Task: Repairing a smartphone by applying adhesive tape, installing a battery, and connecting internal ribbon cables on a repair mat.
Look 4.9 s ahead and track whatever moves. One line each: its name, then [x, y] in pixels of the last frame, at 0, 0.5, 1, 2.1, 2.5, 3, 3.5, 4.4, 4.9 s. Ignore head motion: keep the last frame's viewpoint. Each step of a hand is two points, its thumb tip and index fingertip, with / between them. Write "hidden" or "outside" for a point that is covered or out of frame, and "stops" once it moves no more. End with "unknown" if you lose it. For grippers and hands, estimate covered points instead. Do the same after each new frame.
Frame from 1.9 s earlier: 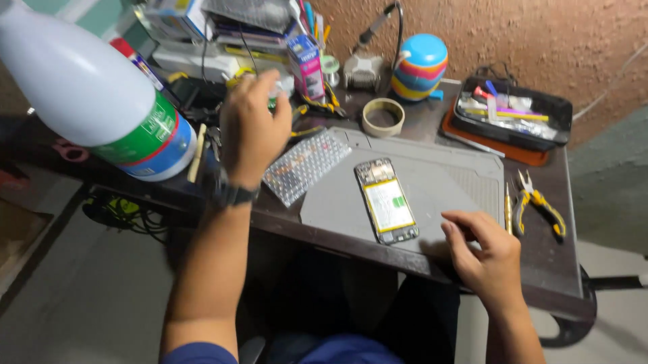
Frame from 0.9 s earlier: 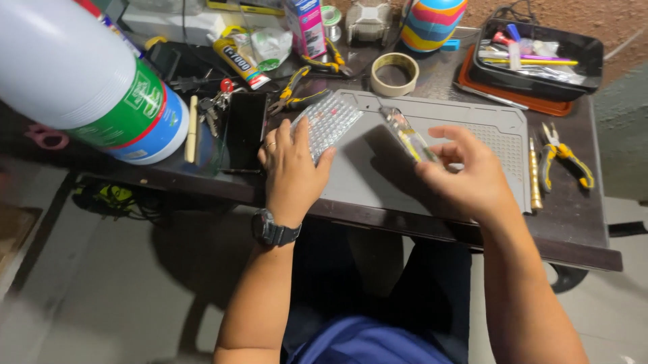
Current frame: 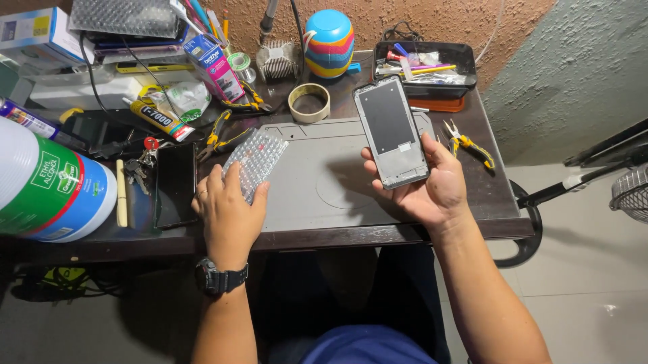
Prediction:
opened smartphone body: [391, 132] [387, 138] [377, 144] [367, 148] [373, 167] [404, 183] [386, 173] [388, 185] [388, 185]
bubble wrap sleeve: [253, 162] [253, 162] [256, 166] [305, 198] [313, 197] [314, 193] [316, 178] [316, 193] [297, 178]
left hand: [266, 185]/[236, 166] [265, 183]/[237, 165] [267, 188]/[229, 159] [296, 218]/[294, 163] [315, 228]/[314, 158] [305, 213]/[315, 164] [314, 204]/[310, 151] [311, 176]/[341, 158] [298, 171]/[334, 144]
right hand: [422, 136]/[388, 135] [419, 137]/[381, 142] [404, 151]/[381, 146] [387, 166]/[375, 150] [397, 193]/[382, 159] [419, 207]/[412, 173] [394, 197]/[394, 169] [371, 179]/[362, 177] [354, 152]/[342, 151]

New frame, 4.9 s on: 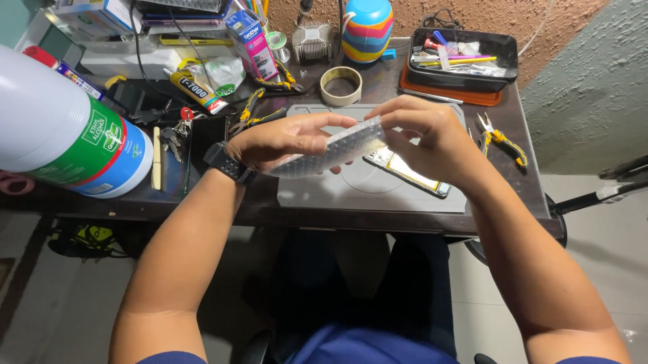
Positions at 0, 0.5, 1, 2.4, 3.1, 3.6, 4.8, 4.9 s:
opened smartphone body: [407, 172] [407, 172] [407, 172] [407, 172] [428, 171] [409, 107] hidden hidden
bubble wrap sleeve: [326, 152] [320, 154] [307, 149] [287, 160] stops
cracked phone screen: hidden [400, 112] [449, 100] [424, 97] [492, 117] [461, 97] [401, 162] [401, 161]
left hand: [326, 146]/[362, 126] [317, 146]/[358, 137] [307, 179]/[309, 125] [428, 128]/[437, 88] [403, 191]/[437, 149] [390, 72]/[421, 96] [419, 124]/[430, 145] [417, 123]/[427, 155]
right hand: [383, 133]/[370, 132] [450, 89]/[443, 79] [505, 89]/[495, 82] [428, 146]/[432, 114] [501, 138]/[495, 126] [460, 139]/[471, 112] [420, 187]/[410, 162] [418, 189]/[412, 163]

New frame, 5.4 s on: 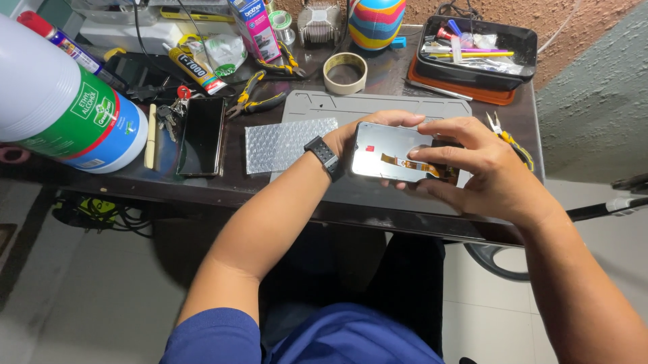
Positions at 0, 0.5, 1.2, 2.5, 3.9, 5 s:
bubble wrap sleeve: [287, 145] [287, 145] [287, 145] [304, 145] [336, 161] [326, 155]
cracked phone screen: [403, 155] [402, 156] [413, 137] [395, 141] [382, 163] [389, 168]
left hand: [425, 118]/[433, 155] [423, 114]/[433, 155] [397, 132]/[395, 93] [323, 177]/[326, 117] [346, 193]/[364, 130] [381, 194]/[387, 148]
right hand: [416, 189]/[411, 159] [421, 194]/[414, 161] [419, 176]/[417, 147] [400, 164]/[388, 148] [385, 189]/[372, 167] [383, 191]/[389, 173]

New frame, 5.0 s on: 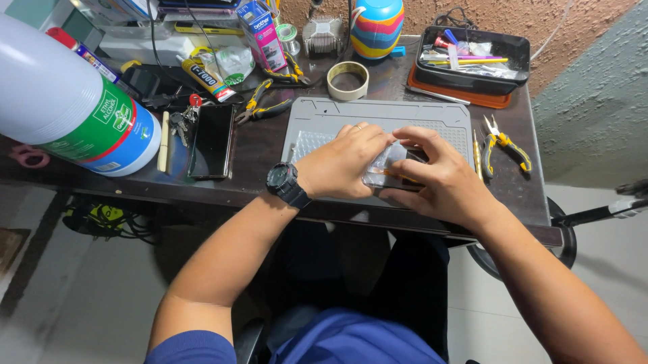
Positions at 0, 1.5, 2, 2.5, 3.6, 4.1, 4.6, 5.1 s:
bubble wrap sleeve: [329, 154] [344, 150] [339, 149] [357, 143] [324, 118] stops
silver metal tweezers: [438, 95] [438, 95] [438, 95] [438, 95] [438, 95] [426, 80] [429, 88] [500, 63]
left hand: [382, 193]/[388, 149] [388, 165]/[408, 98] [390, 167]/[413, 89] [357, 177]/[367, 93] [366, 81]/[377, 63] [373, 85]/[380, 74] [404, 87]/[414, 82] [440, 54]/[455, 59]
right hand: [384, 189]/[390, 171] [395, 156]/[399, 151] [390, 150]/[396, 130] [390, 150]/[395, 126] [447, 100]/[443, 101] [441, 95]/[439, 103] [440, 96]/[438, 101] [498, 99]/[501, 105]

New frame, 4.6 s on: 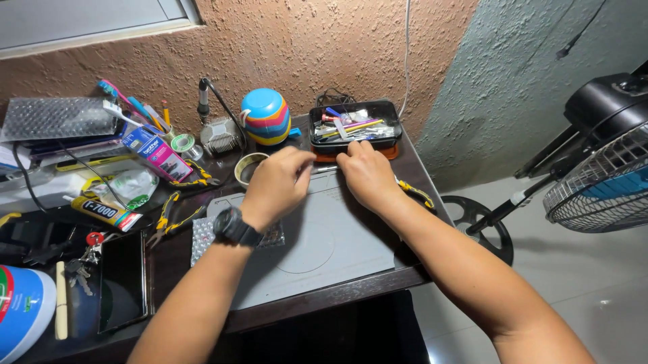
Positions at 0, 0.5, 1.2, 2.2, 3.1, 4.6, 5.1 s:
yellow and black pliers: [172, 219] [172, 219] [172, 219] [172, 219] [172, 219] [168, 218] [234, 189]
silver metal tweezers: [326, 170] [373, 141] [374, 119] hidden hidden hidden hidden
small whitish flat strip: [340, 128] [342, 129] [322, 129] hidden [310, 184] hidden hidden
left hand: [309, 166]/[316, 160] [332, 127]/[345, 128] [341, 129]/[344, 119] [340, 135]/[342, 120] [318, 178]/[323, 171] [207, 257]/[214, 256] [177, 197]/[184, 203]
right hand: [345, 160]/[345, 164] [390, 154]/[395, 157] [390, 131]/[388, 127] [372, 130]/[369, 123] [349, 122]/[352, 117] [192, 221]/[185, 217] [256, 193]/[250, 192]

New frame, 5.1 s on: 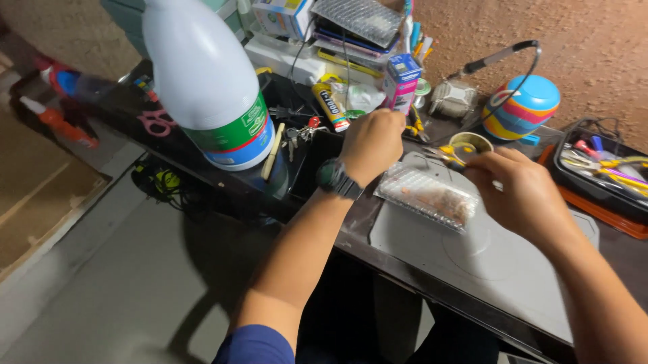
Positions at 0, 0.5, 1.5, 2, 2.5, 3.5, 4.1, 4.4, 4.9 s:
bubble wrap sleeve: [426, 195] [426, 195] [426, 195] [426, 195] [426, 195] [421, 188] [433, 192] [524, 192] [545, 221]
yellow and black pliers: [454, 156] [613, 159] [611, 173] stops
yellow and black wire cutters: [416, 126] [411, 124] outside [607, 158] [616, 156] stops
left hand: [390, 130]/[393, 138] [409, 129]/[411, 127] outside [515, 202]/[520, 197] [449, 251]/[450, 253] [388, 233]/[388, 227] [391, 234]/[391, 230] [393, 233]/[392, 229] [462, 244]/[462, 234]
right hand: [472, 173]/[467, 168] [628, 169]/[625, 165] outside [618, 168]/[612, 147] [564, 200]/[557, 194] [438, 219]/[443, 174] [446, 220]/[457, 183] [536, 221]/[555, 186] [573, 245]/[589, 223]

